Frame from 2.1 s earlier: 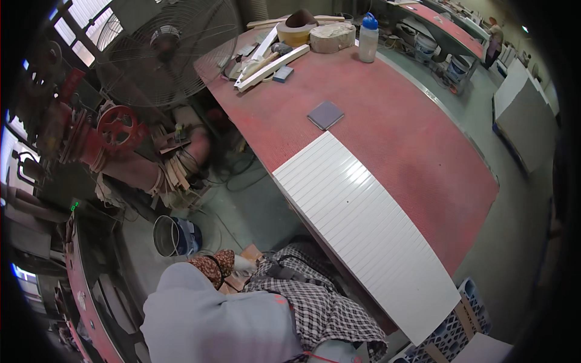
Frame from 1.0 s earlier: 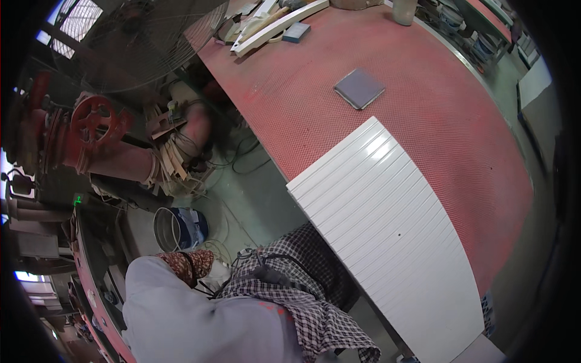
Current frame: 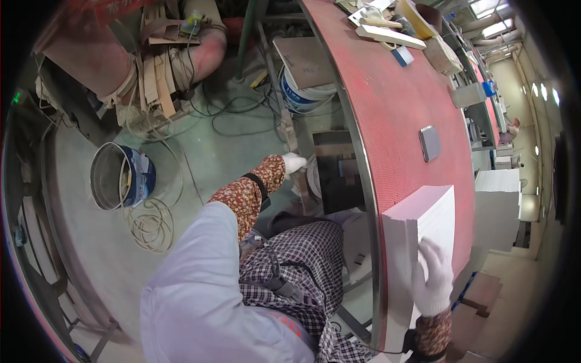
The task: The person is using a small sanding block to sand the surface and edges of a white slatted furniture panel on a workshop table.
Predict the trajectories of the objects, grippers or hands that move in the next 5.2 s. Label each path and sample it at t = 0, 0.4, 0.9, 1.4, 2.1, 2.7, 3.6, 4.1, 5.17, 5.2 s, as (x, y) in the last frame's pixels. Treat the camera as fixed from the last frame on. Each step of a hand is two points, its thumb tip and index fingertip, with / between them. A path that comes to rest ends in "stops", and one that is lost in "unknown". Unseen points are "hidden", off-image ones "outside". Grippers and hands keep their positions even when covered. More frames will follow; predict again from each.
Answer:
left hand: (307, 164)/(304, 168) (321, 164)/(317, 169) (306, 198)/(308, 188) (313, 184)/(312, 189) (380, 139)/(379, 135) (373, 160)/(374, 160) (387, 171)/(379, 175) (397, 168)/(389, 160) (371, 91)/(377, 77) (369, 90)/(376, 75)
right hand: (413, 266)/(425, 239) (411, 210)/(419, 176) (423, 223)/(427, 205) (429, 215)/(429, 201) (344, 262)/(347, 258) (340, 257)/(342, 252) (341, 259)/(343, 254) (336, 274)/(336, 269) (348, 346)/(347, 343) (351, 348)/(351, 346)

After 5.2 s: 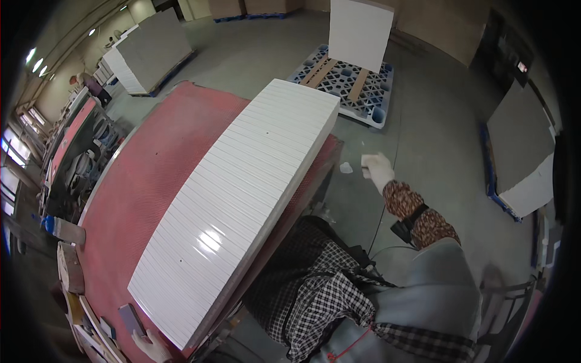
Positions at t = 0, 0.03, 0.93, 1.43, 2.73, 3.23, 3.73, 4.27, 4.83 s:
stack of white slatted panels: (234, 198) (234, 198) (234, 198) (223, 203) (228, 172) (207, 208) (230, 227) (238, 218) (236, 230)
small sanding block: (367, 167) (365, 157) (337, 135) (323, 134) hidden hidden hidden hidden hidden
left hand: (149, 332)/(137, 332) (150, 335)/(138, 335) (190, 342)/(179, 340) (175, 343)/(166, 340) (171, 293)/(167, 291) (184, 345)/(179, 326) (183, 362)/(183, 336) (164, 362)/(167, 340) (128, 328)/(145, 309)
right hand: (362, 163)/(360, 162) (363, 153)/(361, 151) (333, 132)/(330, 138) (320, 132)/(320, 136) (356, 94)/(360, 100) (336, 97)/(328, 100) (331, 108)/(320, 109) (352, 116)/(343, 116) (355, 116)/(344, 117)

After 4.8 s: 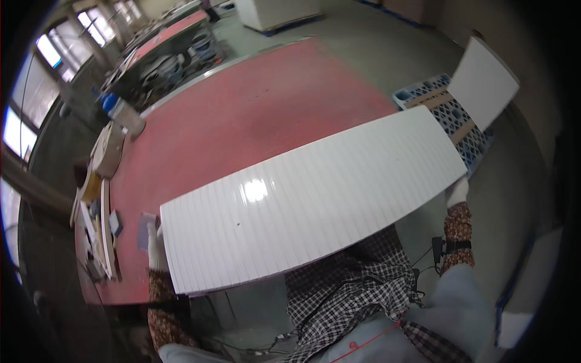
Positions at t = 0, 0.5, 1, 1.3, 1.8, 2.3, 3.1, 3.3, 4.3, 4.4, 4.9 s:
stack of white slatted panels: (313, 200) (323, 171) (313, 208) (331, 211) (335, 198) (334, 193) stops
small sanding block: hidden hidden hidden hidden (450, 167) (449, 161) (464, 177) (462, 175) (468, 181) stops
left hand: (146, 226)/(175, 217) (182, 181)/(207, 181) (172, 202)/(197, 202) (163, 243)/(185, 230) (167, 271)/(174, 263) (163, 273)/(168, 269) (357, 243)/(350, 215) (368, 240)/(364, 212) (367, 243)/(357, 221) (365, 243)/(356, 221) (362, 244)/(361, 218)
right hand: (460, 167)/(451, 160) (461, 178)/(460, 167) (475, 170)/(464, 163) (458, 171)/(450, 162) (454, 169)/(447, 161) (455, 166)/(449, 162) (463, 177)/(471, 179) (461, 177)/(467, 181) (464, 177)/(469, 182) stops

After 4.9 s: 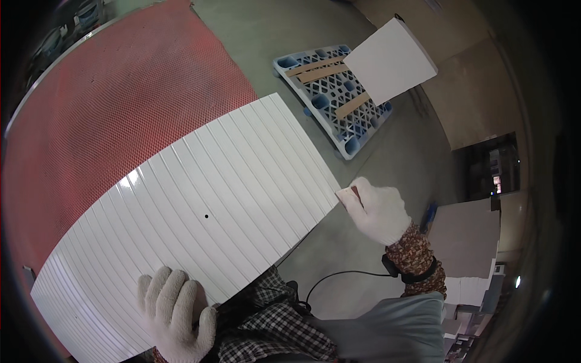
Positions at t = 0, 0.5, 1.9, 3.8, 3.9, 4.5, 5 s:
small sanding block: (348, 197) (347, 203) (353, 212) (334, 202) (324, 182) (267, 93) (338, 224)
left hand: (206, 306)/(195, 283) (204, 311)/(190, 287) (207, 314)/(189, 299) (222, 292)/(187, 258) (227, 293)/(192, 257) (225, 286)/(191, 254) (222, 280)/(192, 248)
right hand: (345, 195)/(355, 195) (342, 198)/(355, 201) (345, 210)/(358, 209) (332, 199)/(342, 200) (323, 183)/(333, 182) (268, 91)/(279, 93) (338, 225)/(348, 225)

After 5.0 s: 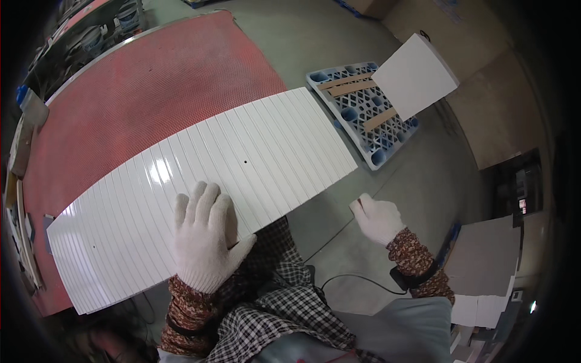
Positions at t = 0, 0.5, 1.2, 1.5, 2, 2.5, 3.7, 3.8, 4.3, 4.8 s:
small sanding block: (356, 206) (365, 109) (368, 126) (352, 177) (340, 168) (285, 78) (337, 174) (323, 147) (285, 91) (351, 197)
left hand: (242, 237)/(222, 195) (358, 252)/(351, 228) (365, 275)/(345, 243) (202, 239)/(175, 211) (206, 232)/(169, 199) (210, 237)/(173, 204) (206, 237)/(174, 201) (209, 237)/(175, 201) (202, 236)/(174, 201) (203, 232)/(177, 197)
right hand: (356, 205)/(365, 208) (379, 109)/(364, 117) (375, 123)/(363, 128) (353, 168)/(352, 176) (338, 165)/(347, 167) (284, 75)/(295, 80) (334, 170)/(341, 171) (322, 146)/(330, 145) (286, 89)/(296, 94) (347, 193)/(356, 195)

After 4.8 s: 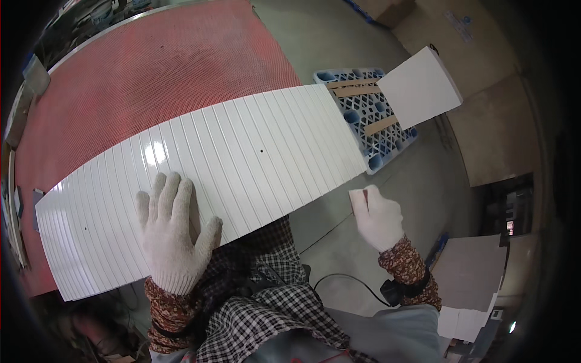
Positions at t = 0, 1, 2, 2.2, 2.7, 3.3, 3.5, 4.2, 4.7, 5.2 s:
small sanding block: (358, 200) (291, 74) (340, 197) (333, 182) (281, 72) (340, 218) (340, 204) (288, 98) (304, 131) (357, 206)
left hand: (207, 222)/(183, 182) (211, 226)/(184, 188) (203, 222)/(182, 182) (208, 226)/(183, 186) (212, 225)/(185, 186) (210, 222)/(186, 183) (208, 221)/(184, 182) (212, 228)/(184, 185) (213, 222)/(187, 185) (157, 242)/(128, 207)
right hand: (355, 195)/(362, 198) (292, 72)/(302, 79) (337, 193)/(345, 197) (330, 178)/(338, 180) (280, 69)/(292, 75) (337, 215)/(346, 217) (336, 201)/(344, 206) (288, 97)/(298, 101) (302, 129)/(312, 131) (354, 201)/(360, 207)

